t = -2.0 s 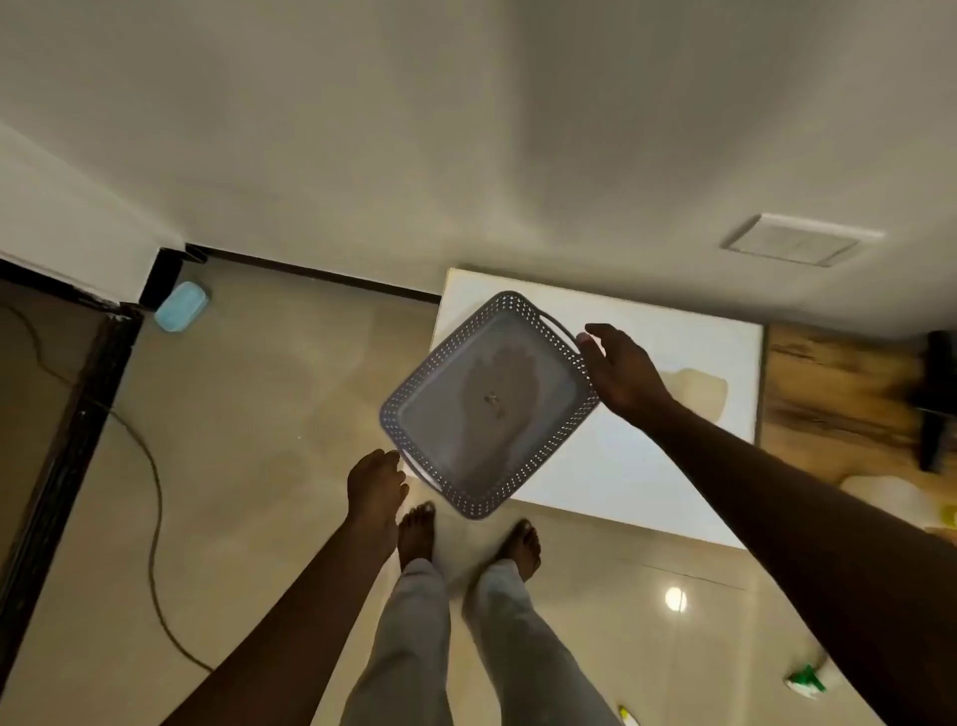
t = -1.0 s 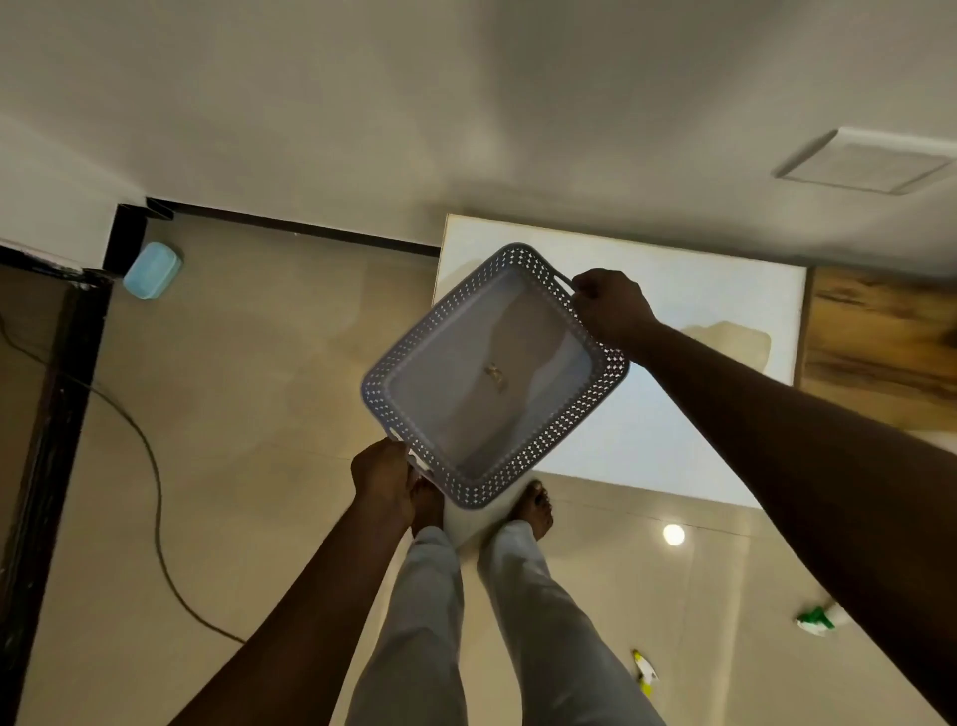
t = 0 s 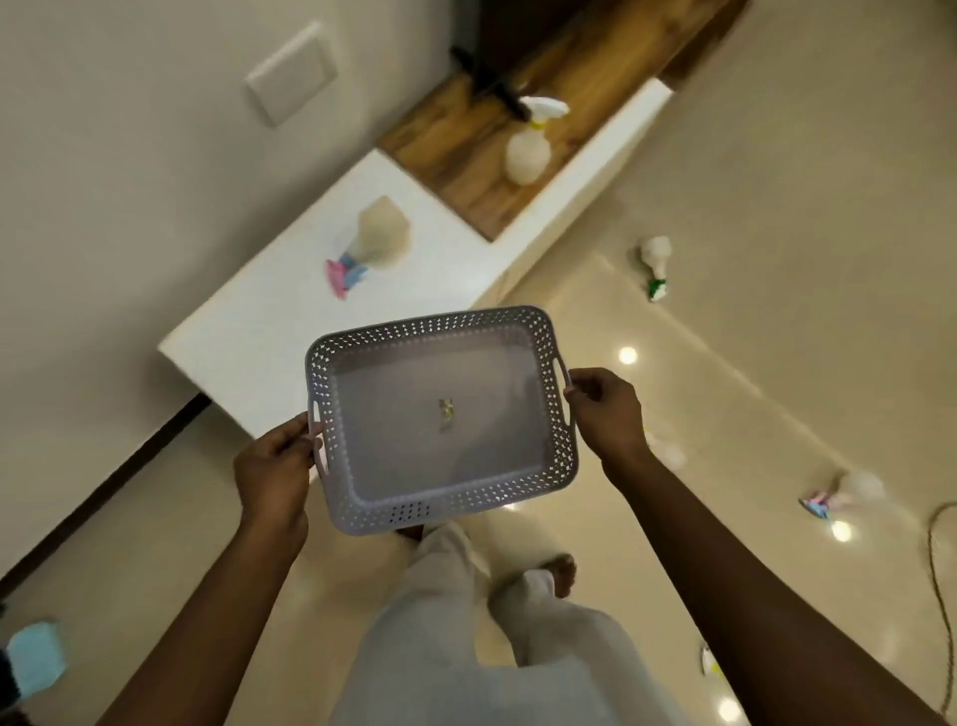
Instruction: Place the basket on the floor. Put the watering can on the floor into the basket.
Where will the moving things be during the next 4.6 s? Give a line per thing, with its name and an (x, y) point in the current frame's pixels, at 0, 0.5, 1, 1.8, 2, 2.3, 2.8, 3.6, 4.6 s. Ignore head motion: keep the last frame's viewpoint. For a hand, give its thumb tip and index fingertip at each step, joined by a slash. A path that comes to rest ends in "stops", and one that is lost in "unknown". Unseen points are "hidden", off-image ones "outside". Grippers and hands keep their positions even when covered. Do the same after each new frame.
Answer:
gray perforated plastic basket: (441, 418) (605, 485) (600, 487) (580, 484) stops
spray bottle with yellow nozzle: (665, 454) (665, 454) (665, 454) (665, 454) (665, 454) (665, 454) (641, 444) (569, 462) (556, 445)
left hand: (322, 431)/(316, 411) (522, 442)/(525, 423) (544, 444)/(551, 436) (539, 451)/(555, 454) (544, 443)/(543, 430) (615, 439)/(616, 431) (666, 451)/(656, 453) (588, 481)/(577, 455) (566, 463)/(559, 445)
right hand: (570, 391)/(565, 380) (710, 539)/(711, 526) (665, 536)/(668, 527) (624, 527)/(628, 524) (629, 520)/(636, 519) (670, 473)/(684, 469) (666, 443)/(671, 441) (587, 481)/(604, 460) (577, 471)/(589, 448)

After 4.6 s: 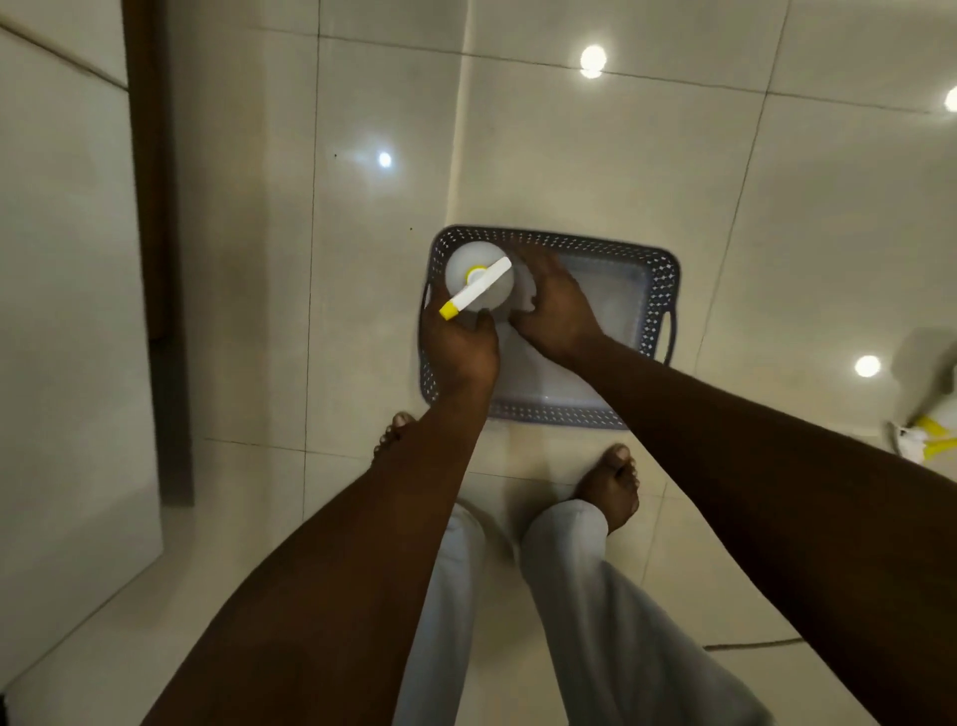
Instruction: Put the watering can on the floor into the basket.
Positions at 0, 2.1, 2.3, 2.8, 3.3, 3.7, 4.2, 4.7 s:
spray bottle with yellow trigger and blue nozzle: (935, 427) outside outside (783, 390) (519, 388) (479, 361) (472, 362) (472, 362)
left hand: (484, 319)/(455, 292) outside outside (817, 385)/(774, 335) (547, 420)/(525, 381) (487, 395)/(474, 354) (459, 417)/(439, 368) (538, 449)/(553, 413)
right hand: (517, 318)/(518, 254) outside outside (890, 394)/(821, 383) (553, 448)/(548, 366) (501, 402)/(485, 340) (521, 408)/(511, 342) (755, 374)/(743, 328)

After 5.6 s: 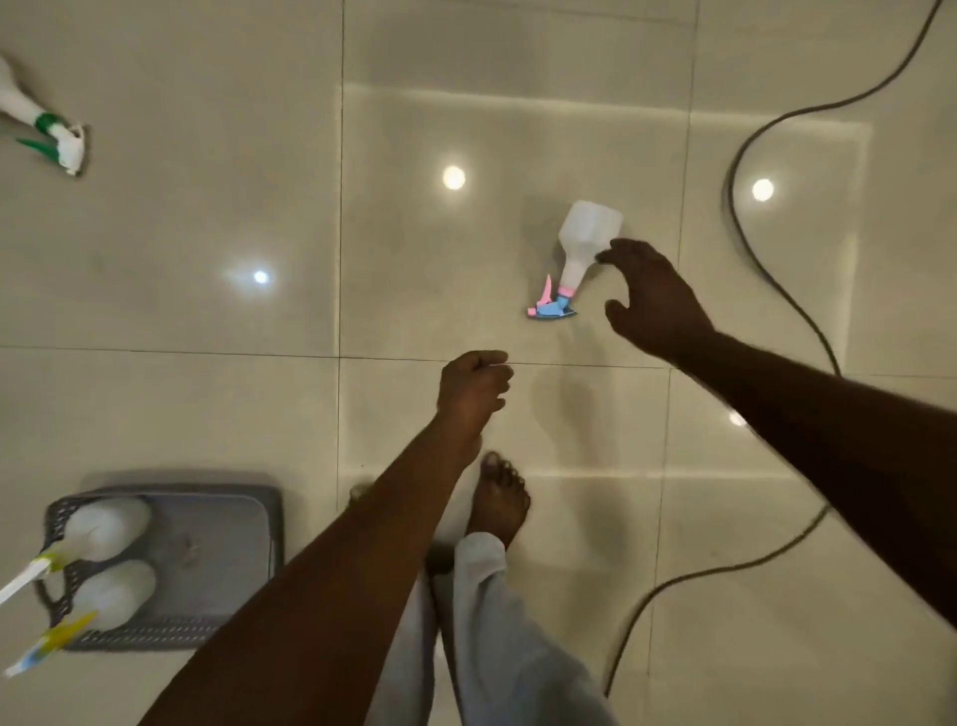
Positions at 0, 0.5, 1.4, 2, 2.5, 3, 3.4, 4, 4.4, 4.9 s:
spray bottle with blue head and pink trigger: (580, 250) (573, 247) (265, 427) (87, 623) (132, 576) (140, 552) (146, 543) stops
left hand: (508, 374)/(510, 361) (522, 310)/(526, 302) (234, 475)/(216, 463) (51, 677)/(20, 683) (90, 609)/(87, 614) (93, 574)/(95, 579) (99, 566)/(96, 575) outside outside outside
right hand: (615, 314)/(608, 261) (569, 261)/(576, 204) (268, 422)/(290, 363) (86, 604)/(107, 550) (130, 566)/(131, 536) (138, 541)/(141, 518) (138, 535)/(143, 514) outside outside outside

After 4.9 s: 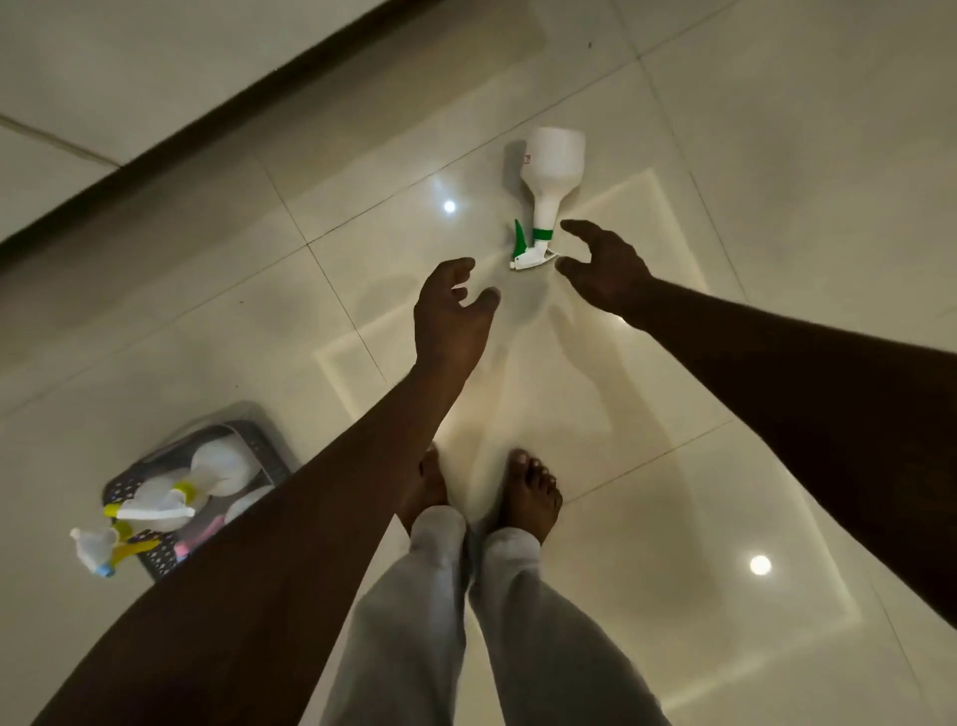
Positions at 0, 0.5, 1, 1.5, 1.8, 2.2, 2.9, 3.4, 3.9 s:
spray bottle with green trigger: (549, 186) (552, 179) (504, 222) (343, 423) (191, 581) (149, 687) (188, 588) (183, 567) (178, 565)
left hand: (494, 290)/(471, 264) (475, 275)/(464, 255) (425, 280)/(405, 269) (277, 525)/(287, 507) (106, 708)/(150, 683) outside (115, 646)/(129, 637) (111, 612)/(124, 601) outside
right hand: (558, 261)/(566, 224) (516, 244)/(528, 217) (484, 282)/(479, 256) (312, 510)/(292, 467) (215, 608)/(246, 542) (122, 715)/(166, 648) (183, 610)/(199, 578) (179, 589)/(198, 561) outside

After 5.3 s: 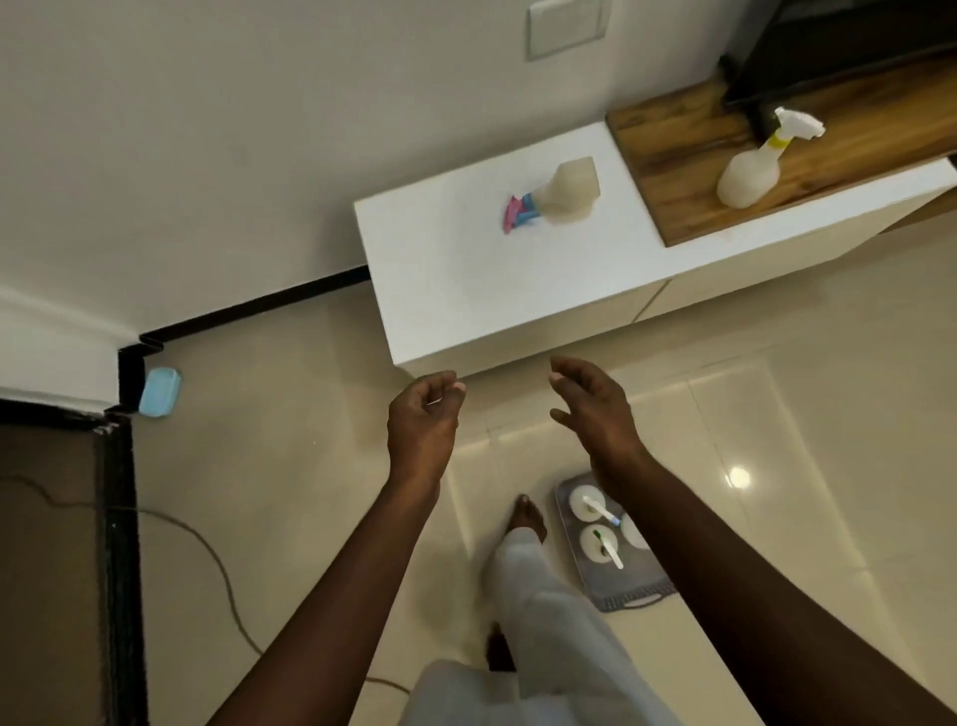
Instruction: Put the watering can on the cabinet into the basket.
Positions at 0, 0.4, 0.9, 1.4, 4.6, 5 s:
spray bottle with pink head and blue trigger: (556, 196) (556, 196) (556, 196) (549, 192) (658, 574) (661, 575)
left hand: (458, 387)/(455, 377) (503, 243)/(502, 239) (529, 189)/(531, 198) (552, 178)/(557, 202) (643, 584)/(641, 556) (644, 609)/(638, 586)
right hand: (558, 378)/(554, 361) (576, 218)/(575, 204) (569, 134)/(573, 127) (556, 170)/(564, 160) (645, 583)/(674, 569) (650, 615)/(678, 606)

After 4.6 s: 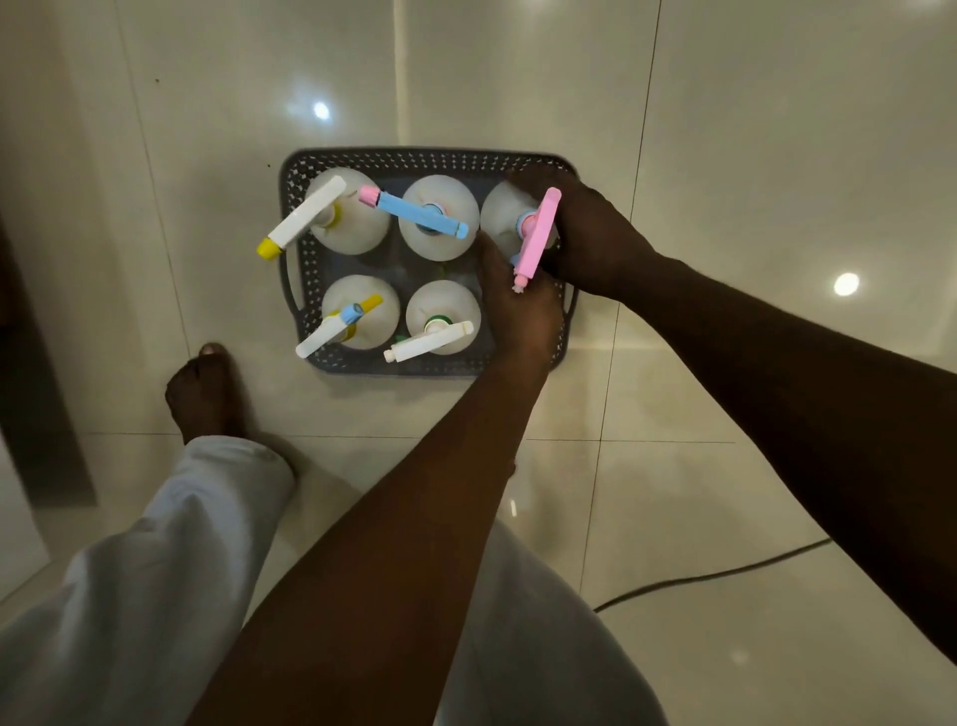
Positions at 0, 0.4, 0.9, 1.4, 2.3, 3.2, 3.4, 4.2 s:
left hand: (528, 268)/(482, 241) (550, 334)/(511, 305) (20, 264)/(94, 174) unknown
right hand: (529, 263)/(526, 181) (574, 313)/(582, 230) (190, 266)/(203, 98) unknown

